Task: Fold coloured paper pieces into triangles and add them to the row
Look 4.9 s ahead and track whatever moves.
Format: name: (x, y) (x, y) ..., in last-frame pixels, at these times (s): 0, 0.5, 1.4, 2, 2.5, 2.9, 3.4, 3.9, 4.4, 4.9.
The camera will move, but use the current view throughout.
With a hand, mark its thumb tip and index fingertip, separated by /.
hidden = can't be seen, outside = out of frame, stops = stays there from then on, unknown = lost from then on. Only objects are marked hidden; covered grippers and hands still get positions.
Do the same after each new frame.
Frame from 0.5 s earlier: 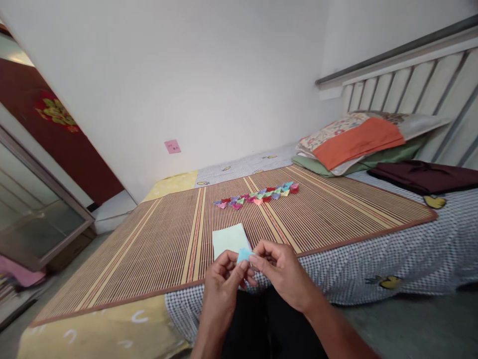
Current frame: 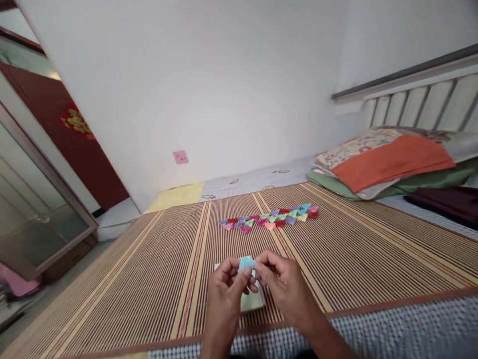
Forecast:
light blue folded paper piece: (246, 264) (236, 229) (240, 238) (239, 234) (241, 234) (244, 234) (247, 234) (248, 236) stops
left hand: (253, 264)/(251, 273) (237, 226)/(239, 229) (241, 233)/(243, 240) (242, 233)/(240, 235) (239, 235)/(241, 236) (241, 235)/(245, 236) (244, 237)/(249, 235) (245, 236)/(251, 236) (246, 236)/(249, 234) (251, 239)/(256, 237)
right hand: (254, 261)/(256, 278) (243, 227)/(242, 238) (244, 231)/(241, 236) (249, 227)/(246, 232) (246, 233)/(244, 234) (250, 234)/(247, 234) (251, 233)/(251, 236) (253, 233)/(253, 235) (253, 235)/(249, 234) (256, 228)/(252, 234)

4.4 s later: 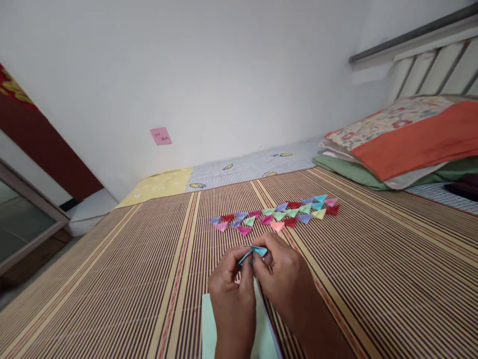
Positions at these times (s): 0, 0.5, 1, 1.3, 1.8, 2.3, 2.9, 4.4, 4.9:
light blue folded paper piece: (254, 253) (259, 256) (254, 247) (251, 268) (253, 268) (252, 269) (246, 266) (249, 253) (251, 253)
left hand: (250, 258)/(256, 254) (259, 262)/(267, 261) (262, 258)/(256, 247) (245, 258)/(240, 249) (250, 265)/(247, 250) (249, 267)/(255, 270) (242, 262)/(248, 271) (244, 260)/(254, 260) (245, 260)/(256, 261)
right hand: (260, 254)/(254, 252) (266, 244)/(259, 252) (264, 244)/(264, 253) (255, 256)/(259, 269) (256, 256)/(255, 262) (261, 258)/(254, 264) (255, 257)/(253, 268) (260, 254)/(255, 258) (262, 254)/(262, 257)

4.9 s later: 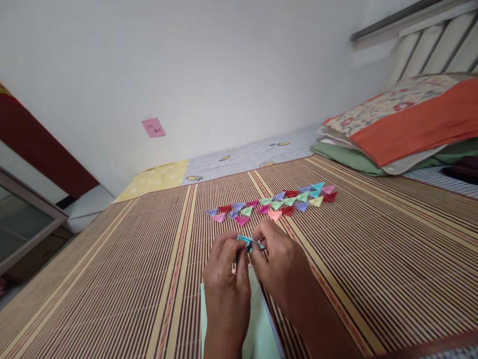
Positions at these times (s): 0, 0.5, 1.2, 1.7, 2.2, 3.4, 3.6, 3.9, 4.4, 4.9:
light blue folded paper piece: (247, 242) (250, 245) (252, 250) (249, 247) (248, 248) (246, 249) (280, 232) (272, 223) (258, 220) (257, 220)
left hand: (241, 248)/(251, 249) (245, 249)/(255, 251) (251, 249)/(258, 249) (254, 242)/(254, 233) (243, 238)/(249, 235) (238, 236)/(241, 233) (204, 236)/(210, 232) (195, 241)/(197, 237) (206, 238)/(209, 236) (208, 237)/(212, 236)
right hand: (259, 242)/(258, 245) (259, 241)/(253, 249) (264, 248)/(257, 253) (257, 248)/(252, 249) (254, 249)/(245, 247) (252, 240)/(252, 254) (284, 230)/(283, 238) (279, 220)/(278, 227) (258, 216)/(258, 209) (256, 214)/(256, 207)

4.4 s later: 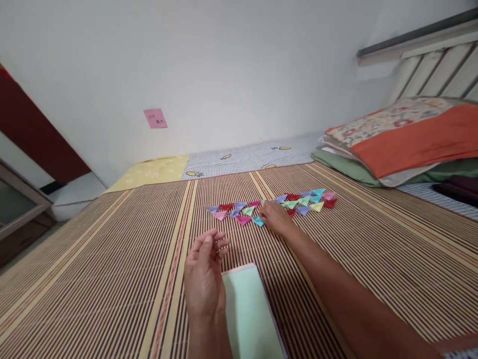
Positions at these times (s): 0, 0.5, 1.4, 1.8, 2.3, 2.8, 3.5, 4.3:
right hand: (259, 217)/(259, 209) (257, 214)/(257, 207) (267, 206)/(267, 199) (259, 208)/(258, 202) (260, 210)/(259, 203) (250, 208)/(249, 201) unknown

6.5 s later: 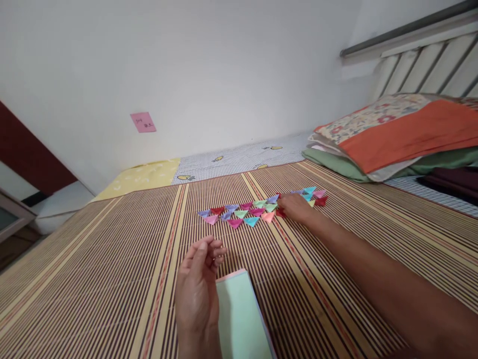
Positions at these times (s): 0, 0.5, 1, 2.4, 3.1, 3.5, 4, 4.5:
pale green paper sheet: (238, 316) (238, 316) (238, 316) (238, 316) (238, 316) (220, 333) (234, 270) (239, 239)
left hand: (209, 240)/(211, 239) (205, 241)/(208, 238) (210, 239)/(213, 238) (211, 239)/(214, 238) (152, 253)/(159, 250) (100, 278)/(107, 272) (144, 257)/(153, 251) (214, 246)/(211, 248)
right hand: (276, 208)/(276, 201) (314, 195)/(313, 197) (301, 204)/(300, 197) (290, 206)/(289, 199) (251, 320)/(246, 292) outside (245, 266)/(244, 284) (259, 226)/(247, 219)

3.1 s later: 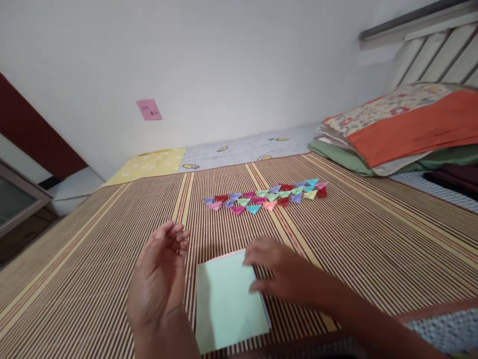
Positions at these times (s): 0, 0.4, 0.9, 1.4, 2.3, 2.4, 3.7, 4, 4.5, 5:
pale green paper sheet: (231, 298) (220, 299) (232, 248) (240, 218) (239, 221) (236, 217) (242, 204) (228, 212) (238, 217) (243, 209)
left hand: (164, 228)/(170, 226) (121, 245)/(127, 240) (157, 231)/(164, 228) (218, 225)/(215, 228) (220, 224)/(220, 227) (218, 224)/(215, 230) (223, 218)/(228, 215) (230, 220)/(225, 219) (223, 219)/(224, 214) (248, 223)/(246, 227)
right hand: (248, 289)/(245, 267) (224, 349)/(224, 326) (246, 244)/(244, 260) (260, 209)/(249, 204) (263, 212)/(266, 223) (263, 212)/(267, 223) (275, 209)/(276, 218) (261, 215)/(265, 209) (263, 213)/(264, 223) (270, 206)/(271, 217)

